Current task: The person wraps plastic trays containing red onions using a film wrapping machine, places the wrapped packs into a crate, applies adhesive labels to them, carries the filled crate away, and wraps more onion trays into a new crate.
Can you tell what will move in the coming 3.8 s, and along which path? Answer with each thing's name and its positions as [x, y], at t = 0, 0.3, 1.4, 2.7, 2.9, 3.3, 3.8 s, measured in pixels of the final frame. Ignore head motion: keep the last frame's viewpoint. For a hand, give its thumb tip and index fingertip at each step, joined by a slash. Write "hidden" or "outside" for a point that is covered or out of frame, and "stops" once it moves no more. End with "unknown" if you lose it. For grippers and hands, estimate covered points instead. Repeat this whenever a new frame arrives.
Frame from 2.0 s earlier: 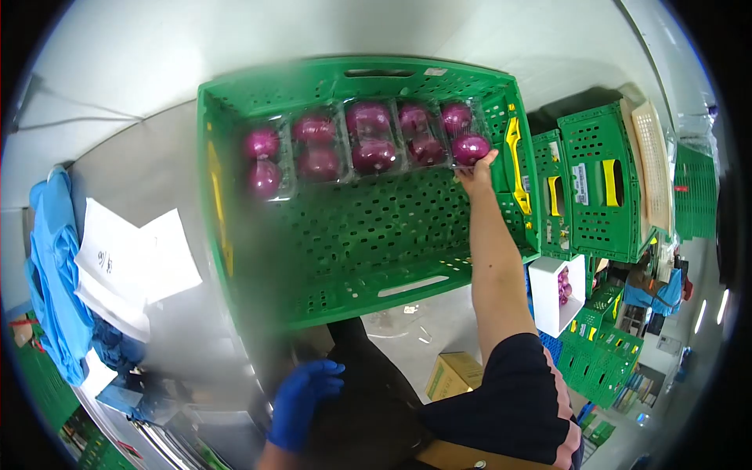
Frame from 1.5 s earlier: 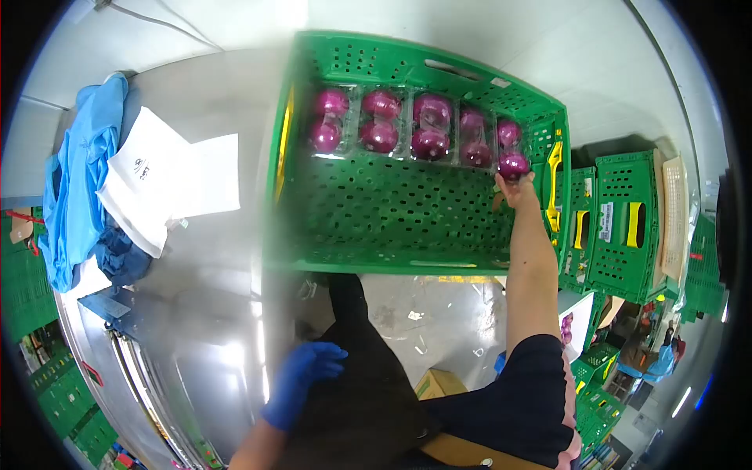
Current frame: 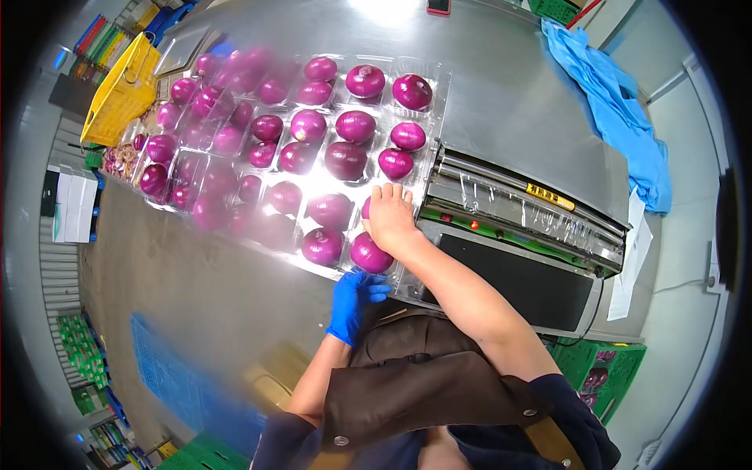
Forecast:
clear tray of two red onions: [375, 233] [374, 235] [566, 150] [585, 238] [534, 281] [526, 290] [470, 348]
left hand: [362, 269]/[377, 268] [362, 274]/[376, 271] [540, 132]/[522, 117] [543, 184]/[530, 190] [504, 247]/[491, 253] [452, 243]/[442, 257] [455, 330]/[451, 327]
right hand: [366, 221]/[379, 194] [371, 228]/[379, 196] [584, 152]/[601, 151] [626, 219]/[617, 239] [569, 276]/[566, 281] [588, 289]/[582, 307] [504, 336]/[494, 333]

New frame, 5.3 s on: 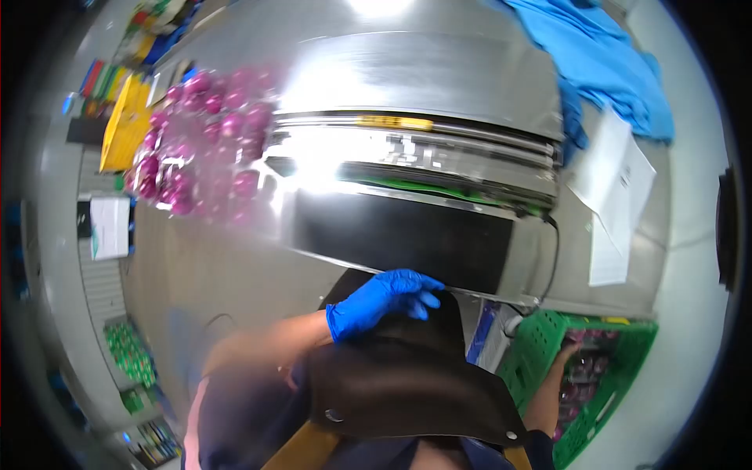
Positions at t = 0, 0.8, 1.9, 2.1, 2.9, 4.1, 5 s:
clear tray of two red onions: [579, 360] hidden hidden hidden hidden hidden [574, 336]
clear tray of two red onions: [243, 197] [243, 198] [374, 67] [374, 67] [345, 84] [357, 291] [401, 370]
left hand: [415, 280]/[433, 282] [242, 227]/[245, 229] [290, 109]/[296, 91] [283, 127]/[302, 114] [289, 73]/[303, 86] [344, 270]/[346, 271] [472, 354]/[465, 367]
right hand: [582, 333]/[567, 342] [256, 179]/[264, 167] [449, 116]/[452, 78] [472, 147]/[450, 126] [406, 51]/[426, 87] [378, 280]/[374, 276] [445, 365]/[485, 325]

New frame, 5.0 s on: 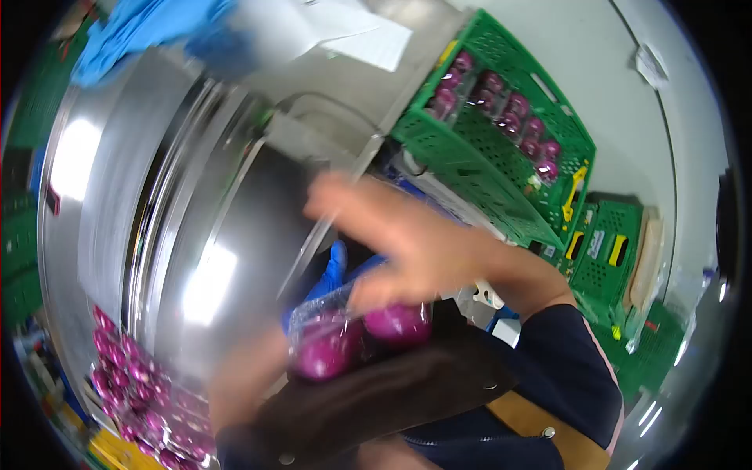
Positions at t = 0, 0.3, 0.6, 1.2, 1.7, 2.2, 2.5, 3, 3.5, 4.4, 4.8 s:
clear tray of two red onions: [358, 333] [447, 202] [495, 126] [492, 129] hidden hidden hidden hidden hidden hidden hidden
clear tray of two red onions: [198, 409] [198, 409] [198, 409] [198, 409] [198, 409] [196, 410] [168, 419] [90, 242] [85, 242] [186, 327] [209, 303]
left hand: [357, 250]/[392, 252] [391, 215]/[411, 209] [361, 189]/[385, 190] [214, 291]/[235, 268] [224, 417]/[226, 414] [219, 418]/[217, 416] [204, 432]/[196, 429] [97, 286]/[88, 267] [142, 357]/[136, 342] [159, 354]/[171, 345] [185, 356]/[198, 364]
right hand: [357, 288]/[332, 221] [462, 169]/[447, 171] [519, 117]/[501, 129] [490, 118]/[496, 126] [171, 371]/[169, 363] [178, 387]/[180, 385] [153, 398]/[146, 393] [112, 209]/[111, 186] [170, 188]/[158, 197] [170, 262]/[201, 260] [212, 221]/[236, 219]

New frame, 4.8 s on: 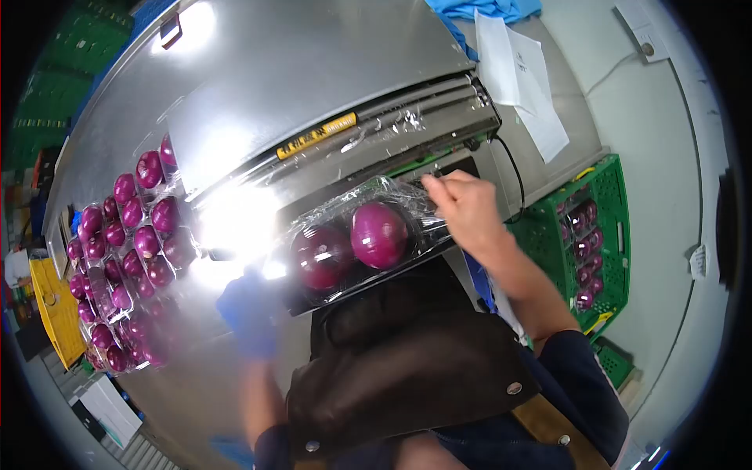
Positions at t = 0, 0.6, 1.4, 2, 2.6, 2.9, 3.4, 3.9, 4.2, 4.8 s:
clear tray of two red onions: [350, 246] [379, 324] [536, 309] [557, 273] [580, 253] hidden hidden hidden hidden hidden
clear tray of two red onions: [172, 231] [172, 231] [172, 231] [172, 231] [172, 231] [172, 229] [202, 306] [174, 313] [221, 107] [291, 79]
left hand: [255, 274]/[256, 288] [352, 293]/[356, 286] [530, 318]/[529, 304] [526, 232]/[514, 238] [207, 289]/[215, 273] [190, 259]/[196, 257] [221, 336]/[225, 333] [191, 352]/[196, 350] [166, 172]/[177, 171] [227, 212]/[226, 184]
right hand: [428, 186]/[441, 199] [386, 293]/[379, 296] [561, 268]/[540, 263] [581, 268]/[565, 276] [600, 243]/[601, 241] [539, 152]/[530, 141] [183, 288]/[183, 253] [169, 316]/[152, 269] [206, 93]/[255, 47] [442, 105]/[404, 107]

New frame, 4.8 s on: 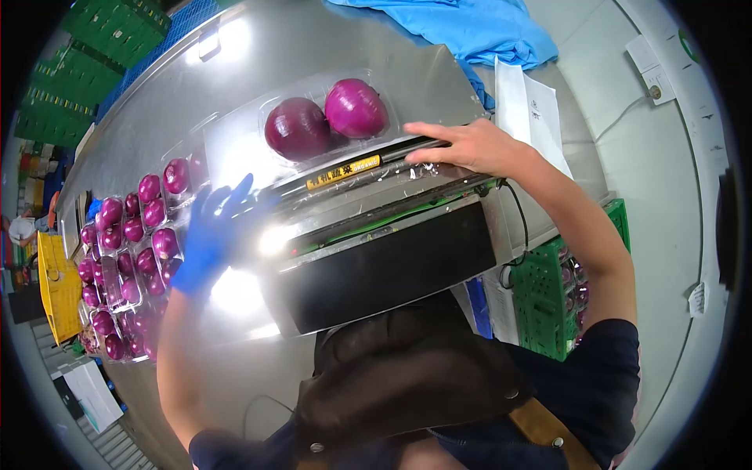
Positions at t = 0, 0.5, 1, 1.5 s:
left hand: [255, 229]/[258, 204] [259, 231]/[278, 212] [158, 231]/[183, 227] [256, 131]/[260, 128]
right hand: [456, 154]/[423, 154] [436, 164]/[416, 170] [508, 94]/[494, 89] [370, 83]/[386, 107]

